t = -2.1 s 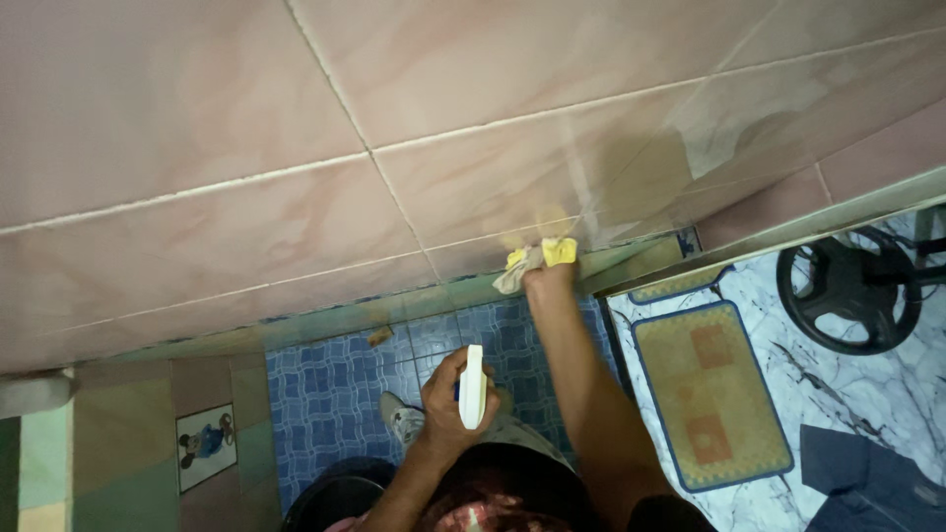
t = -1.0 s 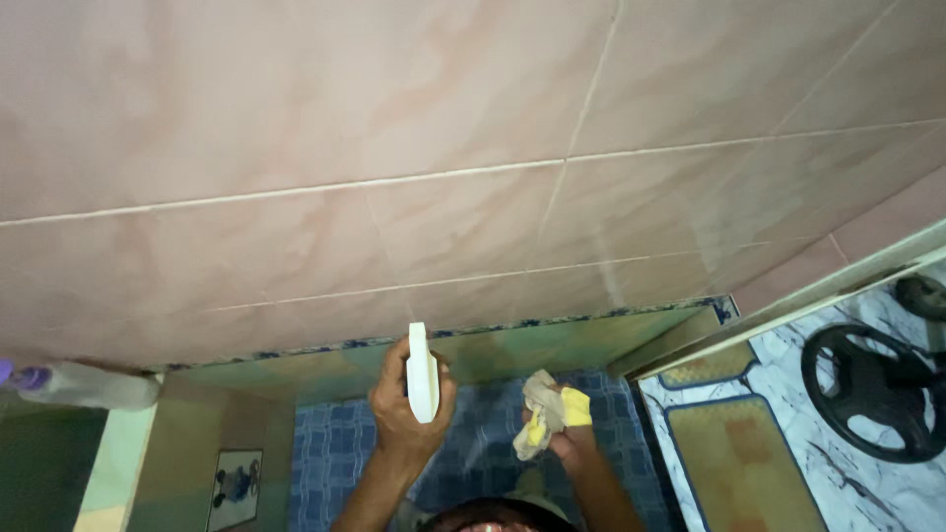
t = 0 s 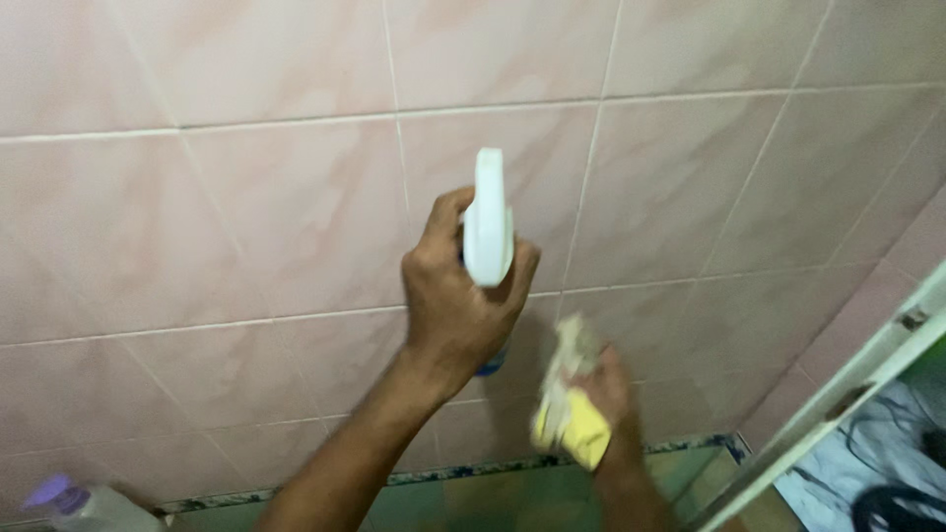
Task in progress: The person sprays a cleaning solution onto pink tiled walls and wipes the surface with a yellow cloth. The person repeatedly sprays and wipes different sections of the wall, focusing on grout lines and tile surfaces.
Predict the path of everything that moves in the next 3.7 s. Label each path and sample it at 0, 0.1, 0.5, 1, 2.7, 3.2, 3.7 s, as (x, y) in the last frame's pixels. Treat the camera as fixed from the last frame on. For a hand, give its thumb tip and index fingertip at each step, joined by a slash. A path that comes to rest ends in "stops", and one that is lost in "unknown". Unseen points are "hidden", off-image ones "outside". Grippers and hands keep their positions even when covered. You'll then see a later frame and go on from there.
blue spray bottle with white nozzle: (488, 263) (495, 235) (495, 80) outside (423, 47) (416, 59) (444, 112)
yellow and beige cloth: (571, 396) (594, 313) (632, 113) outside hidden outside outside
left hand: (521, 238)/(492, 195) (529, 205)/(497, 163) outside outside outside outside outside
right hand: (574, 368)/(576, 340) (594, 308)/(606, 280) (620, 96)/(649, 58) outside unknown

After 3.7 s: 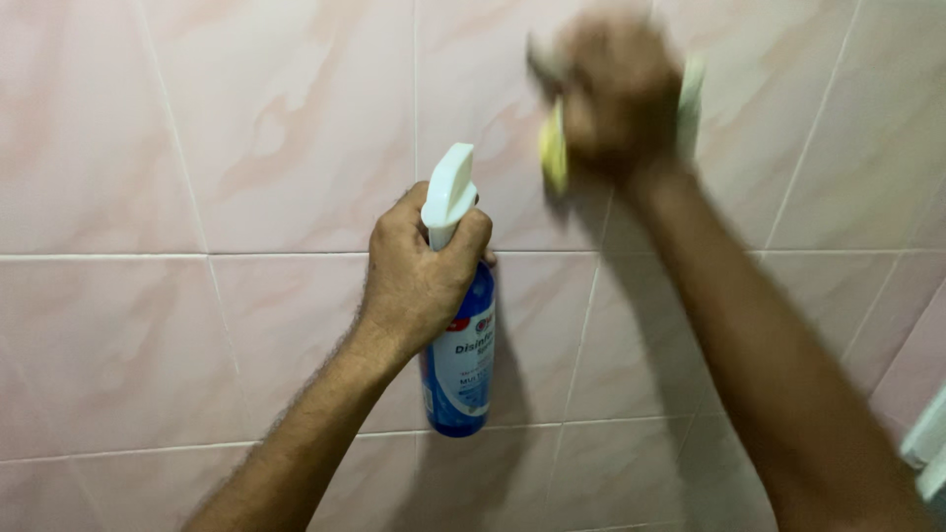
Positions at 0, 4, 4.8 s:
blue spray bottle with white nozzle: (457, 301) (470, 315) (478, 304)
yellow and beige cloth: (613, 118) (611, 78) (624, 39)
left hand: (478, 214)/(478, 219) (494, 240)/(488, 237) (505, 227)/(496, 226)
right hand: (566, 70)/(573, 64) (526, 71)/(534, 53) (541, 53)/(532, 36)

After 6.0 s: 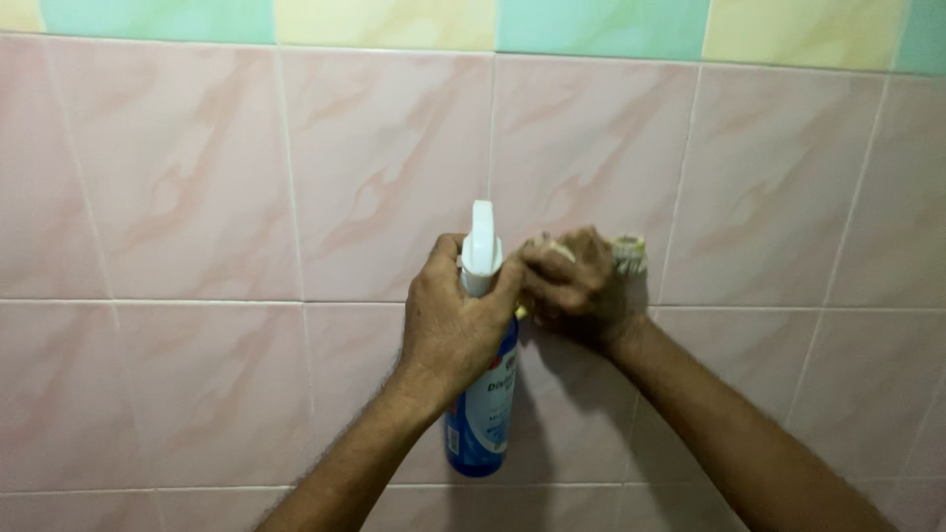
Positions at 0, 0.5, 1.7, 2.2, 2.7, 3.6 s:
blue spray bottle with white nozzle: (482, 352) (477, 358) (478, 368) (468, 380) (464, 387) (490, 371)
yellow and beige cloth: (587, 269) (570, 196) (599, 111) (574, 303) (632, 179) (602, 171)
left hand: (514, 265)/(491, 258) (504, 277)/(486, 268) (501, 296)/(486, 286) (486, 305)/(476, 297) (479, 321)/(470, 309) (512, 300)/(498, 291)
right hand: (506, 265)/(512, 252) (510, 181)/(514, 182) (540, 138)/(546, 117) (517, 311)/(522, 295) (573, 168)/(581, 144) (541, 166)/(547, 156)

